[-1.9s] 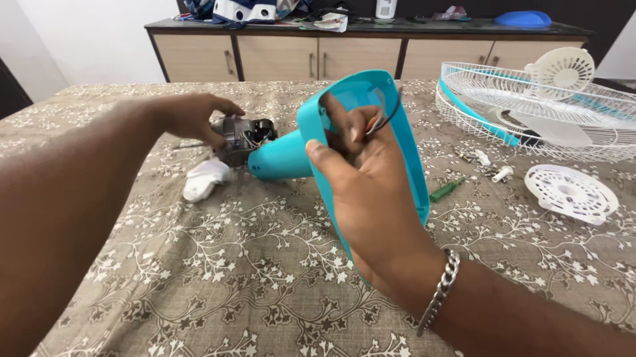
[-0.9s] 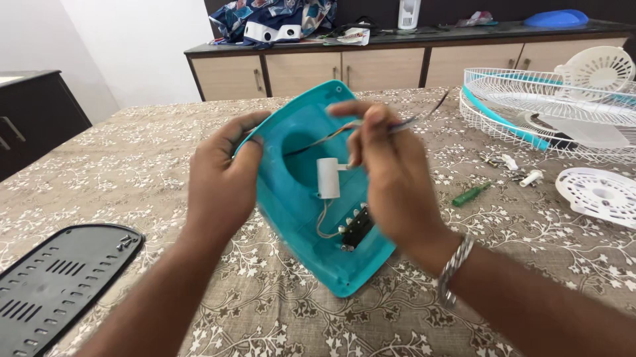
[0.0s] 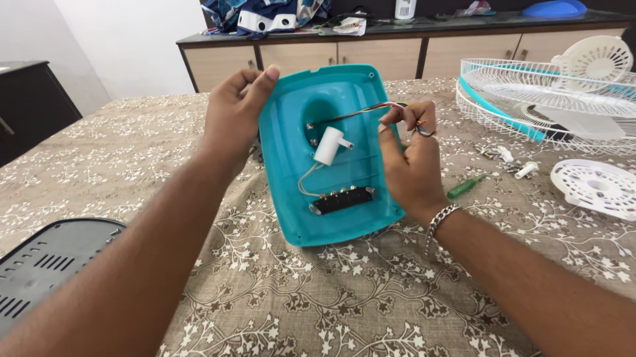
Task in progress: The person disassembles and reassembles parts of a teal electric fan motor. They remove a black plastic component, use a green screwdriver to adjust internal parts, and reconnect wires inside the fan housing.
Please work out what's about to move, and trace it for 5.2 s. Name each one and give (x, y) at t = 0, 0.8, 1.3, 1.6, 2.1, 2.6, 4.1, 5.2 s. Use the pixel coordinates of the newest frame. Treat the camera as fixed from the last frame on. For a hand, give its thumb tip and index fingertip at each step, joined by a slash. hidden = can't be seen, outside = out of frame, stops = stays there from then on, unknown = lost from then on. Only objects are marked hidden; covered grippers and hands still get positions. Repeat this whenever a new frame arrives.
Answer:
teal plastic fan base housing: (330, 156) (299, 151) stops
bundle of thin coloured wires: (381, 105) (349, 167) (333, 180) (322, 168) (316, 171) (326, 163) (340, 163) (323, 144)
left hand: (273, 70)/(277, 87) (312, 171)/(317, 155) (329, 186)/(332, 160) (308, 174)/(315, 159) (305, 184)/(313, 169) (315, 200)/(314, 168) (271, 168)/(260, 145) (314, 143)/(318, 140)
right hand: (385, 127)/(403, 125) (353, 186)/(356, 170) (337, 188)/(340, 166) (343, 179)/(344, 164) (329, 181)/(322, 170) (339, 168)/(330, 161) (337, 179)/(348, 154) (329, 145)/(343, 129)

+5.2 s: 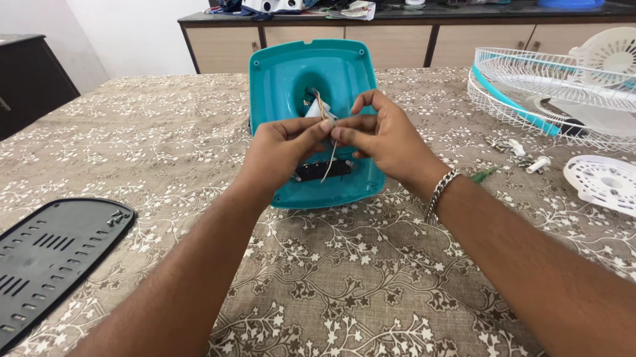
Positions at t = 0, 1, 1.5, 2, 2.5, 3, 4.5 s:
bundle of thin coloured wires: (331, 129) (322, 127) (344, 110) (330, 118) (329, 118) (325, 126) (327, 146)
left hand: (321, 127)/(326, 124) (321, 157)/(321, 129) (279, 146)/(276, 130) (300, 169)/(296, 144) (308, 169)/(297, 143) (322, 157)/(307, 124) (320, 180)/(334, 164)
right hand: (338, 130)/(353, 114) (320, 143)/(325, 141) (345, 116)/(341, 123) (331, 153)/(327, 147) (323, 158)/(326, 147) (332, 134)/(330, 132) (346, 175)/(346, 166)

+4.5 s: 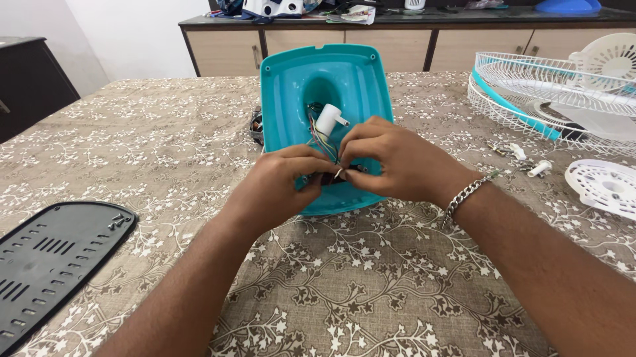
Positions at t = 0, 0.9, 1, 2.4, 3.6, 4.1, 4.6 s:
bundle of thin coloured wires: (329, 149) (334, 141) (329, 141) (324, 144) (338, 139) (326, 145) (328, 143)
left hand: (322, 183)/(336, 168) (314, 139)/(318, 128) (312, 131)/(315, 118) (313, 131)/(316, 123) (325, 140)/(323, 126) (317, 131)/(323, 124) (319, 154)/(312, 114)
right hand: (349, 178)/(348, 169) (338, 134)/(336, 143) (338, 131)/(333, 139) (335, 151)/(336, 146) (343, 124)/(344, 127) (327, 159)/(337, 147) (339, 142)/(341, 133)

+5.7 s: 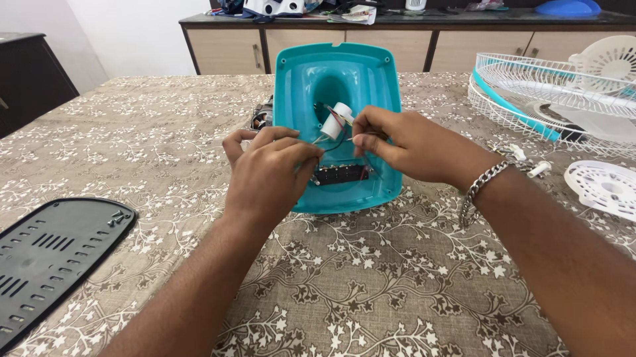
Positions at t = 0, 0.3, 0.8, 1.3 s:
left hand: (317, 159)/(316, 158) (326, 156)/(325, 149) (322, 153)/(319, 145) (304, 161)/(300, 142)
right hand: (360, 144)/(357, 139) (348, 151)/(335, 132) (331, 154)/(327, 147) (334, 155)/(344, 164)

